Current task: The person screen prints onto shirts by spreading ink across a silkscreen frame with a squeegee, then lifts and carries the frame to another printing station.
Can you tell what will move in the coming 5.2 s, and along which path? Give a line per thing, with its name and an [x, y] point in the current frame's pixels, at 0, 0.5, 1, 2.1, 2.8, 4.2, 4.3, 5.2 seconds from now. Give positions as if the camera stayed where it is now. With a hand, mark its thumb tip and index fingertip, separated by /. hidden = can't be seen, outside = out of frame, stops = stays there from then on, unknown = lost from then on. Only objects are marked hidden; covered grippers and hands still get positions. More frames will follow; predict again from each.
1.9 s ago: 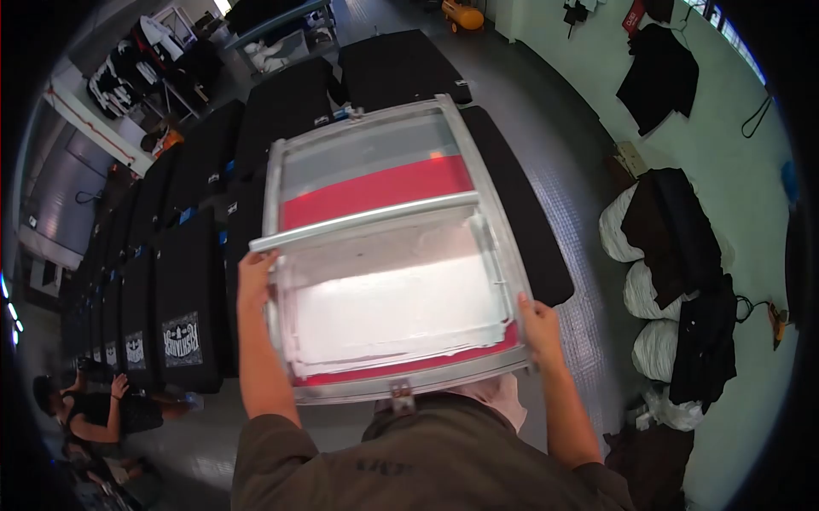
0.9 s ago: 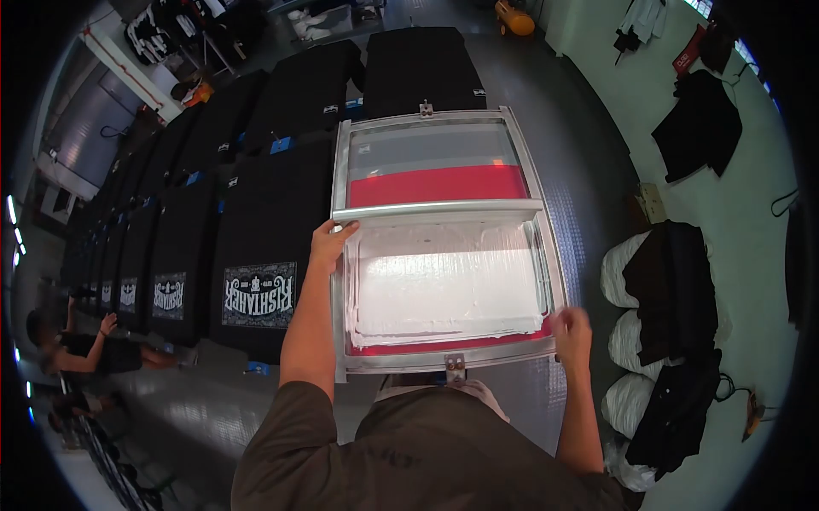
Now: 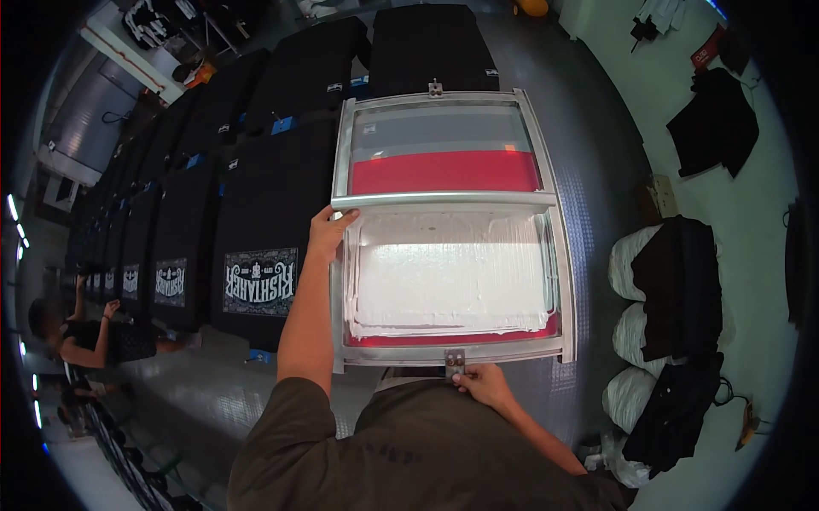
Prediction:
aluminum silkscreen frame with red mesh: [447, 222] [445, 223] [446, 224] [446, 224] [446, 224] [456, 231] [459, 233] [453, 225]
metal squeegee with green blade: [444, 202] [445, 204] [448, 288] [451, 334] [451, 339] [456, 243] [460, 287] [454, 272]
left hand: [357, 211]/[350, 206] [353, 214]/[340, 194] [361, 302]/[370, 294] [356, 337]/[359, 333] [356, 347]/[359, 342] [433, 249]/[438, 235] [430, 292]/[437, 285] [430, 276]/[440, 269]
right hand: [453, 374]/[455, 378] [469, 370]/[480, 367] [536, 284]/[531, 277] [549, 328]/[541, 316] [548, 335]/[542, 327] [450, 373]/[450, 371] stops

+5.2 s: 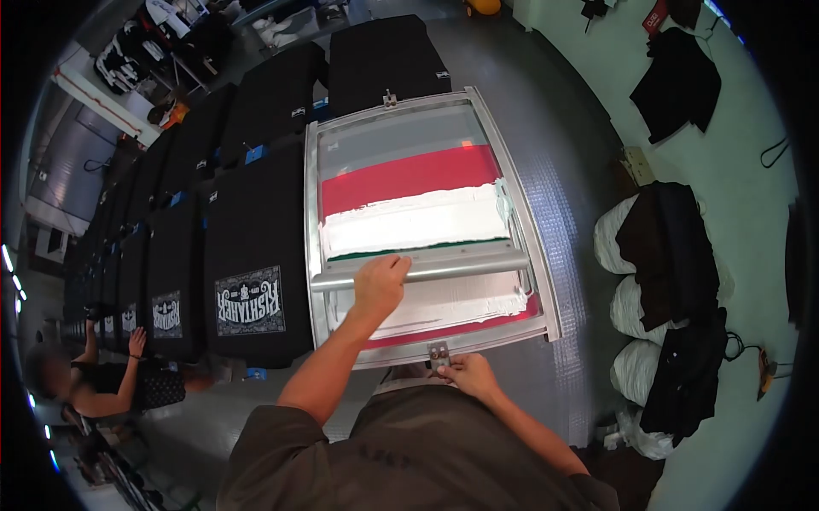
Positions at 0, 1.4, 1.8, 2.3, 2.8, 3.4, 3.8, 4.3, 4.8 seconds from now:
aluminum silkscreen frame with red mesh: [417, 222] [421, 219] [421, 219] [412, 221] [414, 214] [544, 110] [531, 43] outside outside
metal squeegee with green blade: [421, 264] [410, 180] [410, 180] [410, 180] [411, 177] [541, 66] [525, 10] outside outside
left hand: [398, 271]/[407, 263] [323, 238]/[318, 226] [315, 319]/[306, 310] [316, 347]/[305, 341] [304, 313]/[314, 330] [422, 247]/[420, 276] [451, 116]/[449, 152] [452, 13]/[454, 39] [463, 6]/[466, 29]
right hand: [438, 367]/[440, 366] [477, 400]/[473, 394] [520, 404]/[510, 402] [547, 350]/[545, 351] [543, 262]/[535, 274] [645, 160]/[634, 179] [618, 86]/[616, 103] [582, 19]/[580, 33] outside

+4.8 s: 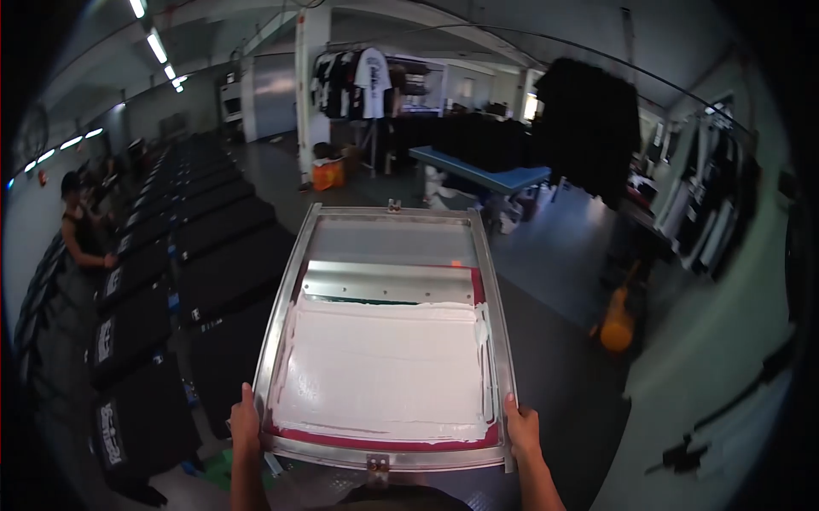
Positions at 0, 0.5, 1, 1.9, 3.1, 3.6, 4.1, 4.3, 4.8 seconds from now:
aluminum silkscreen frame with red mesh: [388, 326] [391, 258] [366, 264] [325, 316] [324, 323] stops
metal squeegee with green blade: [389, 282] [389, 219] [363, 230] [308, 296] [299, 321] stops
left hand: [243, 384]/[254, 404] [301, 329]/[313, 355] [373, 341]/[383, 361] [420, 326]/[430, 338] [463, 342]/[463, 349] [451, 343]/[454, 346] [468, 296]/[472, 301] [465, 288]/[468, 295] [469, 288]/[473, 292]
right hand: [508, 395]/[505, 413] [494, 276]/[497, 296] [440, 241]/[447, 253] [334, 245]/[341, 253] [392, 181]/[392, 182] [428, 165]/[428, 167] [416, 145]/[416, 148] [422, 147]/[422, 150] [431, 156]/[430, 159]

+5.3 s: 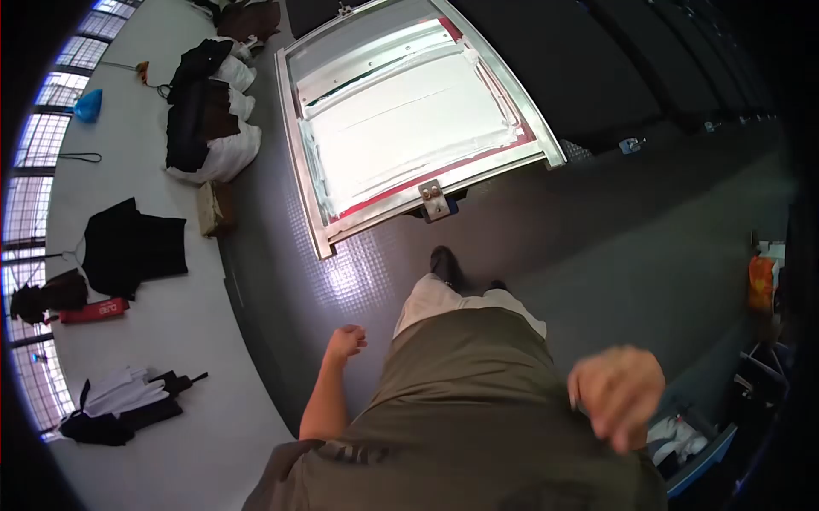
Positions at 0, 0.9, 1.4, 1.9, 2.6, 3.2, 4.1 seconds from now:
aluminum silkscreen frame with red mesh: [399, 110] [399, 110] [399, 110] [399, 110] [399, 110] [399, 110] [393, 95]
left hand: [363, 329]/[364, 331] [371, 341]/[369, 342] [389, 371]/[388, 371] [356, 351]/[356, 352] [317, 310]/[317, 316] [346, 314]/[345, 320] [382, 329]/[384, 334]
right hand: [601, 444]/[595, 432] outside/[610, 510] outside outside [324, 468]/[304, 454] unknown

